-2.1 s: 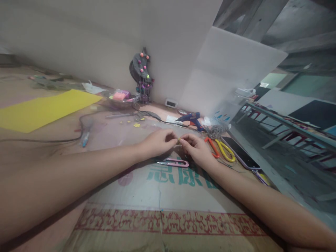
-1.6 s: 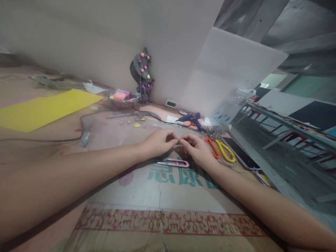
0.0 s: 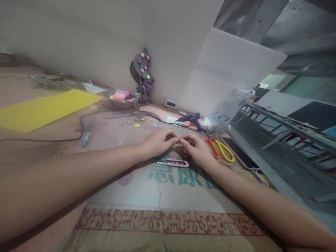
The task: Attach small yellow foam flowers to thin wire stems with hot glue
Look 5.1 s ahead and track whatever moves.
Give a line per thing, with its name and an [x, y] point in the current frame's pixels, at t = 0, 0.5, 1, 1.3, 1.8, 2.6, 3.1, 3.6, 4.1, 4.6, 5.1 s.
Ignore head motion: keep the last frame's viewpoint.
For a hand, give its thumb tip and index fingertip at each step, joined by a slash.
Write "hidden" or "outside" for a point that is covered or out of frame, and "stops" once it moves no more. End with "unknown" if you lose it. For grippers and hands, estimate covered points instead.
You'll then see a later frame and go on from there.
blue hot glue gun: [192, 118] [192, 118] [192, 118] [192, 118] [192, 118] [192, 118] [192, 118] [193, 117] [209, 124] [205, 133] [202, 137]
thin stem with yellow foam flower: [179, 141] [179, 142] [179, 142] [180, 142] [180, 141] [180, 136] [180, 140] [179, 139] [178, 137] [177, 135] [176, 131]
left hand: [178, 139]/[176, 142] [178, 140]/[176, 142] [179, 140]/[176, 142] [177, 140]/[177, 142] [178, 140]/[177, 142] [174, 135]/[173, 137] [176, 137]/[174, 138] [176, 137]/[174, 139] [175, 136]/[173, 138] [173, 133]/[173, 134] [172, 131]/[171, 133]
right hand: [180, 140]/[180, 142] [180, 140]/[180, 142] [180, 139]/[180, 142] [180, 138]/[180, 142] [181, 138]/[181, 141] [190, 134]/[189, 139] [201, 125]/[204, 119] [191, 124]/[192, 123] [200, 130]/[198, 129] [195, 136]/[195, 137] [194, 142]/[197, 143]

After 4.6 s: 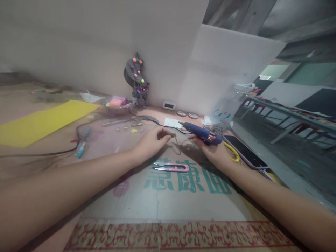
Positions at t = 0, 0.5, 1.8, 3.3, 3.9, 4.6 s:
blue hot glue gun: [202, 134] [199, 139] stops
right hand: [193, 138]/[193, 138] [193, 144]/[196, 144] stops

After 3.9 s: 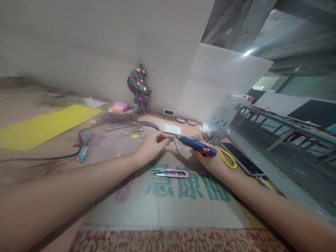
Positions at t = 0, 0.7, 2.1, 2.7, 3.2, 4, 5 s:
blue hot glue gun: [197, 146] [197, 146] [192, 127] [187, 125] stops
thin stem with yellow foam flower: [173, 141] [173, 140] [173, 143] [174, 143] [175, 143] [178, 146] [178, 148]
left hand: [170, 140]/[169, 141] [170, 140]/[168, 141] [170, 141]/[168, 143] [171, 142]/[169, 143] [172, 143]/[170, 145] [175, 146]/[173, 147] [176, 147]/[175, 150]
right hand: [191, 150]/[195, 151] [190, 150]/[195, 151] [188, 132]/[190, 127] [194, 127]/[198, 121] [178, 148]/[180, 144] [178, 147]/[177, 149] [181, 142]/[182, 146]

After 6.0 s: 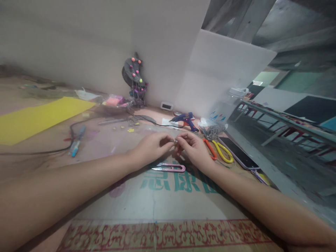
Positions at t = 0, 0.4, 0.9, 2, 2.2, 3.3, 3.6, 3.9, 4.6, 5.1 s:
thin stem with yellow foam flower: [175, 141] [174, 142] [174, 140] [174, 142] [174, 143] [172, 144] stops
left hand: [173, 143]/[173, 148] [172, 141]/[172, 146] [172, 139]/[173, 141] [172, 140]/[172, 142] [173, 140]/[172, 144] [173, 140]/[170, 145] [173, 139]/[170, 145] [171, 137]/[167, 146] [169, 134]/[169, 143] [168, 136]/[171, 138]
right hand: [177, 137]/[177, 141] [176, 138]/[177, 140] [174, 140]/[173, 138] [174, 141]/[174, 143] [173, 142]/[173, 144] [172, 144]/[171, 146] stops

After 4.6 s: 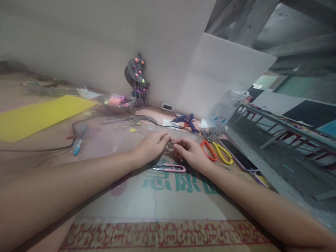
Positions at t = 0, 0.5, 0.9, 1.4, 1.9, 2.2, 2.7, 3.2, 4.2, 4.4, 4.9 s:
thin stem with yellow foam flower: [171, 145] [171, 145] [171, 145] [172, 145] [172, 144] [171, 144] [171, 144] [187, 131] [175, 143] stops
left hand: [171, 135]/[170, 143] [170, 136]/[173, 139] [170, 131]/[164, 144] [169, 130]/[165, 139] [174, 135]/[172, 141] [173, 137]/[171, 143] [161, 125]/[160, 135] [166, 125]/[162, 131] [170, 138]/[179, 132] [173, 138]/[178, 139] [173, 140]/[172, 141]
right hand: [173, 145]/[174, 147] [172, 146]/[173, 147] [174, 145]/[174, 147] [174, 145]/[175, 147] [174, 145]/[175, 146] [174, 145]/[174, 147] [174, 145]/[175, 147] [189, 130]/[189, 134] [179, 143]/[178, 145] [181, 140]/[180, 143] [187, 137]/[188, 134]

